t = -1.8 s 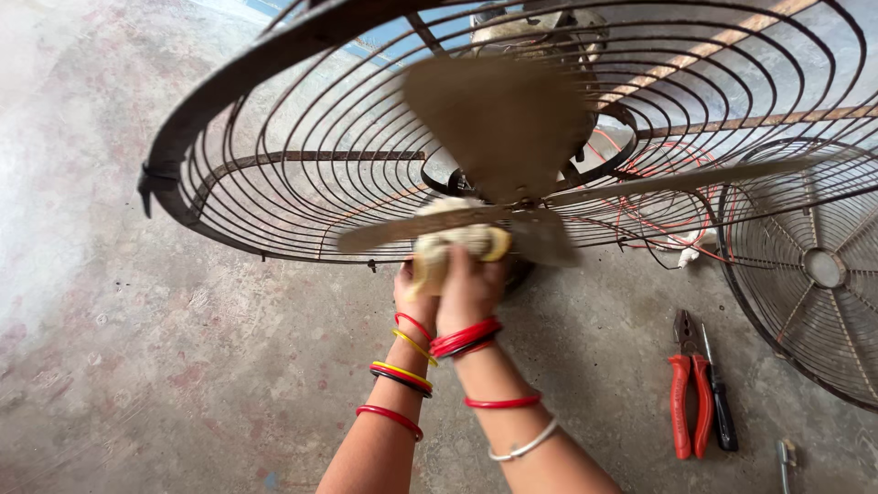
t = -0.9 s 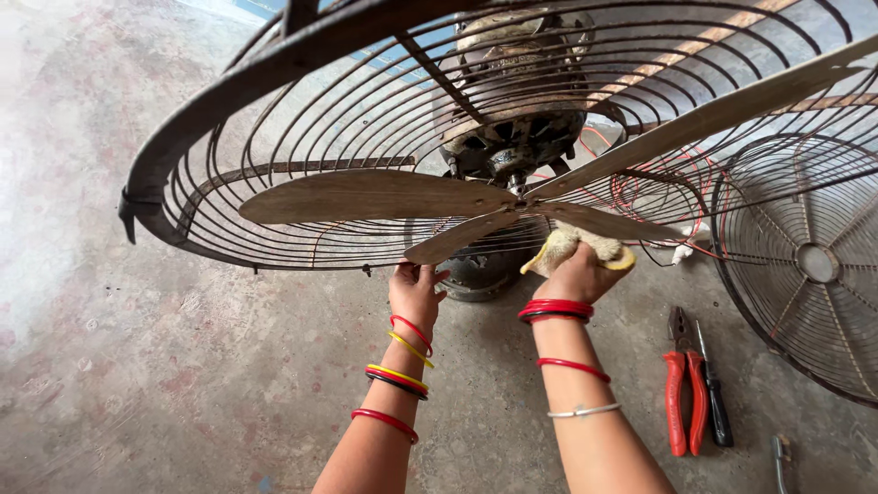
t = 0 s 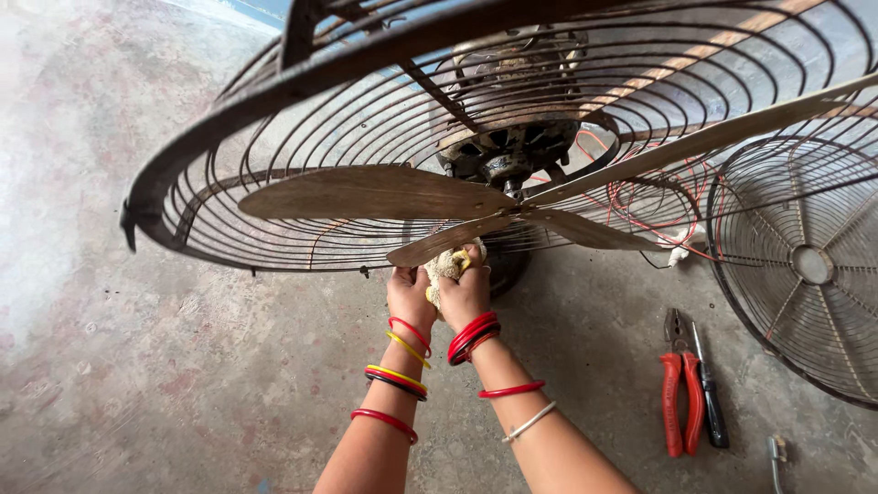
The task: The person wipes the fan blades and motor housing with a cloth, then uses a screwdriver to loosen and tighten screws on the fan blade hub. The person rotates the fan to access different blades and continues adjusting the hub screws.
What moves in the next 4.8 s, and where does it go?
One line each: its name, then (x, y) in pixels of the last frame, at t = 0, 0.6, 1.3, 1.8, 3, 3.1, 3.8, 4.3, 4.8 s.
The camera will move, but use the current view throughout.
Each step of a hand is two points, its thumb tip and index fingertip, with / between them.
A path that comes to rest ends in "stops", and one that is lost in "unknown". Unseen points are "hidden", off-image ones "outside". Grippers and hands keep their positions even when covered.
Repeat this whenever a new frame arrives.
cream and yellow cloth: (451, 268) (570, 251) (708, 242) (671, 224) (612, 238) (614, 243) (702, 279) (690, 272) (542, 188)
table fan with wire cage: (505, 154) (473, 195) (509, 199) (496, 189) (536, 193) (526, 194) (511, 195) (577, 197) (577, 197)
metal fan blades: (519, 209) (470, 227) (506, 224) (491, 217) (532, 204) (527, 206) (497, 223) (554, 244) (529, 242)
left hand: (424, 258)/(424, 247) (433, 276)/(419, 278) (587, 261)/(591, 240) (558, 257)/(568, 248) (586, 214)/(611, 188) (569, 208)/(594, 184) (582, 227)/(576, 226) (529, 239)/(469, 195) (441, 159)/(471, 164)
right hand: (451, 273)/(458, 254) (581, 248)/(615, 234) (696, 255)/(745, 241) (660, 243)/(689, 219) (588, 259)/(624, 220) (602, 252)/(637, 222) (690, 286)/(721, 269) (683, 287)/(719, 263) (528, 247)/(537, 199)

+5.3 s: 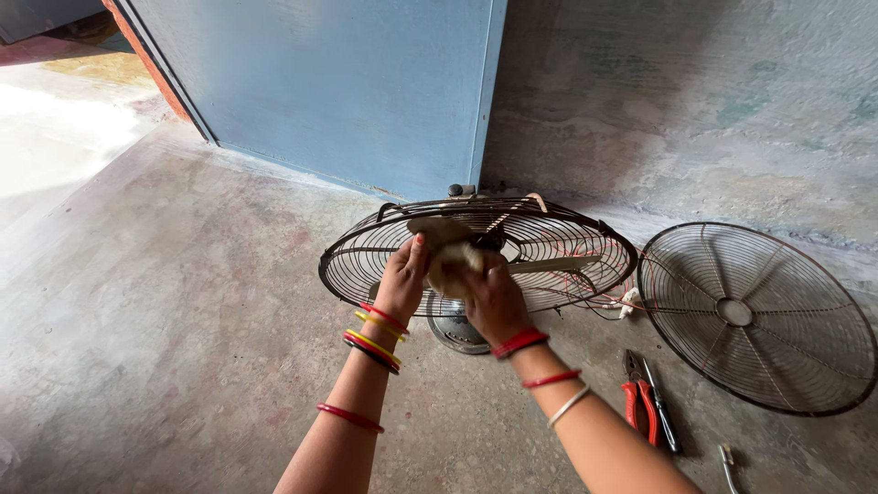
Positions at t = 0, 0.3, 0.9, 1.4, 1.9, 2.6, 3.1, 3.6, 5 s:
cream and yellow cloth: (454, 266) (484, 285) (475, 284) (471, 285) (465, 276) (541, 312) (578, 345) (562, 309) (577, 357)
metal fan blades: (450, 263) (468, 268) (469, 267) (472, 265) (468, 260) (468, 259) (468, 259) (480, 262) (457, 270)
left hand: (421, 234)/(446, 242) (419, 274)/(414, 260) (446, 301)/(448, 296) (451, 308)/(458, 301) (443, 300)/(448, 295) (521, 321)/(512, 308) (566, 353)/(544, 340) (508, 269)/(475, 275) (567, 357)/(553, 344)
right hand: (464, 287)/(458, 261) (496, 314)/(483, 281) (470, 297)/(472, 276) (474, 308)/(470, 290) (472, 295)/(465, 273) (533, 325)/(551, 306) (577, 353)/(595, 329) (561, 326)/(575, 301) (578, 363)/(591, 341)

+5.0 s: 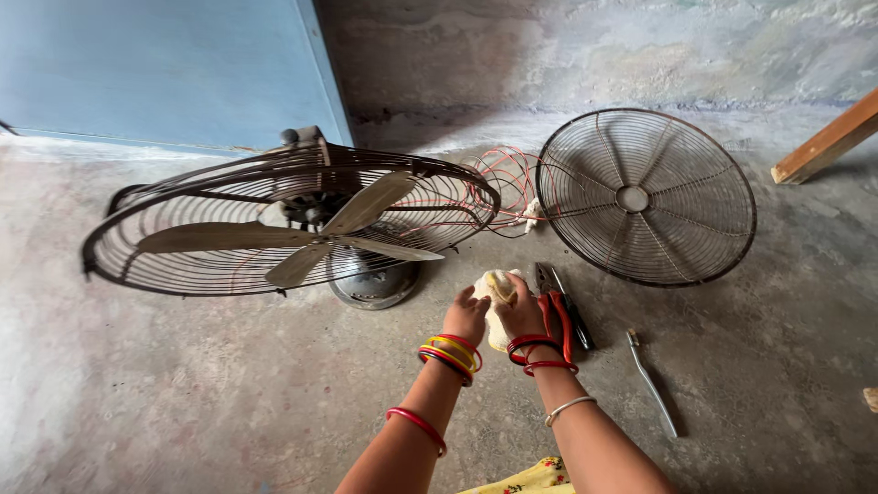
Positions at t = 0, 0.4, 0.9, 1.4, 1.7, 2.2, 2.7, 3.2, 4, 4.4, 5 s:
cream and yellow cloth: (495, 296) (520, 312) stops
black screwdriver handle: (580, 328) (571, 315) (564, 314) (422, 339) (384, 332) (405, 365) (406, 360) (390, 360) (354, 323) (345, 332) (355, 329)
metal screwdriver shaft: (560, 283) (559, 284) (558, 286) (390, 314) (344, 311) (372, 342) (443, 318) (443, 305) (397, 284) (356, 317) (387, 291)
left hand: (488, 298)/(473, 287) (494, 300)/(489, 291) (460, 293)/(458, 286) (374, 264)/(392, 274) (343, 275)/(361, 273) (378, 310)/(381, 298) (408, 376)/(418, 360) (386, 361)/(381, 355) (372, 332)/(358, 312) (372, 332)/(357, 310) (378, 329)/(366, 303)
right hand: (498, 303)/(507, 275) (566, 317)/(581, 296) (549, 307)/(562, 312) (407, 326)/(414, 338) (367, 326)/(369, 325) (392, 338)/(395, 320) (448, 322)/(445, 311) (452, 309)/(447, 298) (413, 281)/(409, 265) (374, 314)/(369, 300) (395, 293)/(389, 280)

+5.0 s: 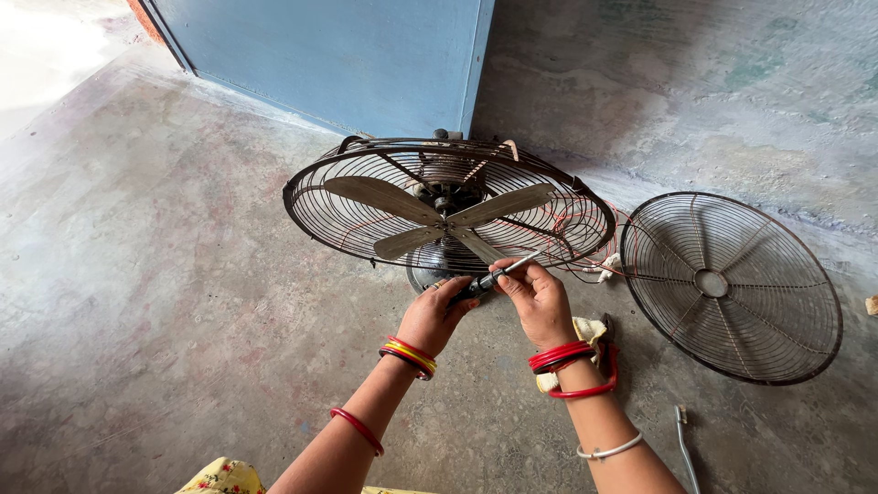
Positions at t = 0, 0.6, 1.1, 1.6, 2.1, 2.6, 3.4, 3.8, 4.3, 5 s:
black screwdriver handle: (462, 294) (467, 287) (471, 321) (483, 291) (482, 295) (480, 300) (464, 288) (461, 264) (439, 247) (451, 239)
metal screwdriver shaft: (510, 268) (514, 270) (516, 267) (523, 272) (521, 275) (520, 279) (459, 249) (449, 239) (428, 231) (431, 223)
left hand: (475, 302)/(469, 278) (479, 295)/(474, 271) (494, 293)/(497, 306) (498, 298)/(484, 289) (495, 300)/(491, 296) (488, 311)/(475, 282) (469, 307)/(466, 299) (374, 208)/(369, 201) (343, 210)/(358, 209) (340, 218)/(325, 205)
right hand: (501, 276)/(497, 264) (495, 279)/(496, 271) (507, 284)/(502, 270) (504, 282)/(502, 274) (506, 284)/(503, 276) (500, 290)/(502, 282) (456, 278)/(456, 260) (451, 263)/(456, 246) (437, 256)/(435, 223) (451, 249)/(439, 220)

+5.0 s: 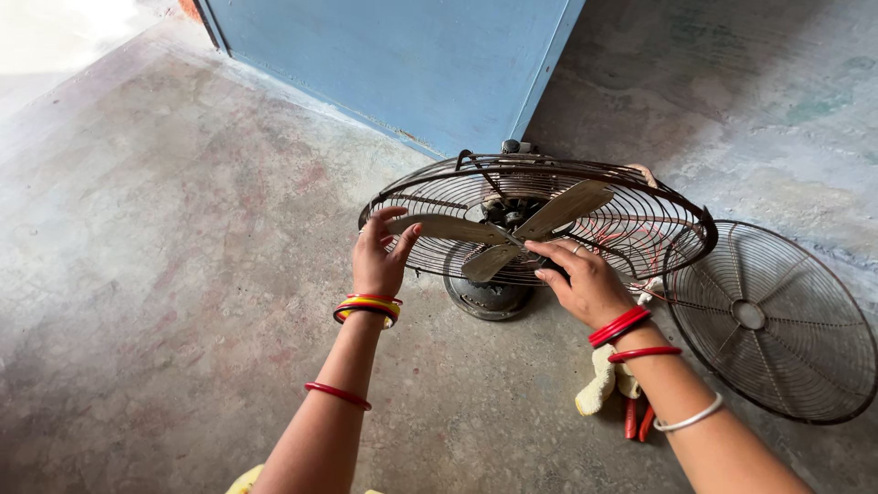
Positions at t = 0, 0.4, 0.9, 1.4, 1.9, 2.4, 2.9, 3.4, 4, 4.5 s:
table fan with wire cage: (527, 222) (536, 217) (536, 210) (539, 207) (537, 209) stops
metal fan blades: (516, 239) (527, 236) (527, 232) (532, 232) (530, 232) (529, 234) (531, 230) (530, 230) (535, 235) (536, 235)
black screwdriver handle: (553, 263) (557, 265) (533, 247) (489, 247) (480, 246) (491, 247) (492, 253) (504, 255) (519, 257) (480, 262)
metal screwdriver shaft: (520, 244) (519, 249) (496, 233) (451, 234) (441, 234) (458, 235) (459, 242) (470, 246) (482, 249) (442, 255)
left hand: (419, 229)/(402, 214) (420, 227)/(422, 231) (411, 234)/(430, 232) (412, 237)/(434, 234) (402, 242)/(436, 236) (400, 242)/(434, 236) (392, 243)/(435, 230) stops
right hand: (538, 272)/(529, 243) (553, 276)/(540, 246) (536, 258)/(518, 236) (493, 256)/(479, 238) (477, 252)/(465, 236) (485, 250)/(473, 233) (493, 258)/(480, 244) (503, 264)/(493, 250) (506, 262)/(496, 251) (487, 265)/(481, 254)

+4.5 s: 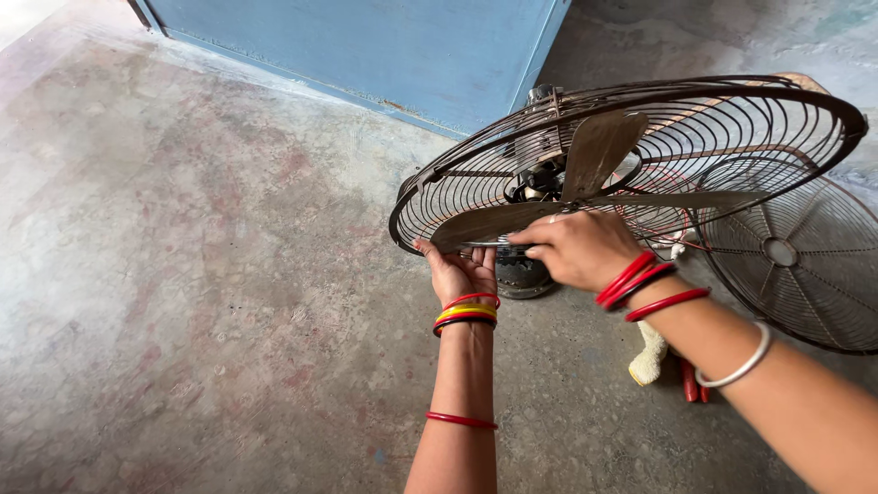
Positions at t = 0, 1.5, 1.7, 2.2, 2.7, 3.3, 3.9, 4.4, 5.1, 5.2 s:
metal fan blades: (572, 206) (574, 202) (573, 205) (568, 206) (566, 202) (566, 205) (555, 200) (560, 209) (570, 198) (566, 202)
black screwdriver handle: (530, 247) (521, 249) (565, 236) (562, 241) (666, 255) (649, 267) (635, 266) (620, 297) (741, 184) (709, 181)
metal screwdriver shaft: (481, 244) (473, 245) (512, 229) (513, 235) (621, 228) (619, 234) (604, 223) (585, 254) (687, 168) (665, 174)
left hand: (414, 242)/(457, 219) (414, 241)/(458, 218) (413, 242)/(453, 225) (412, 243)/(452, 223) (415, 244)/(455, 220) (493, 220)/(523, 211) (525, 206)/(540, 206) (518, 207)/(544, 211) (575, 183)/(543, 177) (564, 192)/(538, 180)
right hand: (540, 250)/(528, 237) (527, 257)/(513, 241) (544, 245)/(529, 224) (557, 246)/(543, 229) (655, 258)/(648, 233) (647, 272)/(641, 252) (623, 263)/(623, 241) (610, 288)/(608, 264) (753, 199)/(736, 171) (724, 186)/(706, 170)

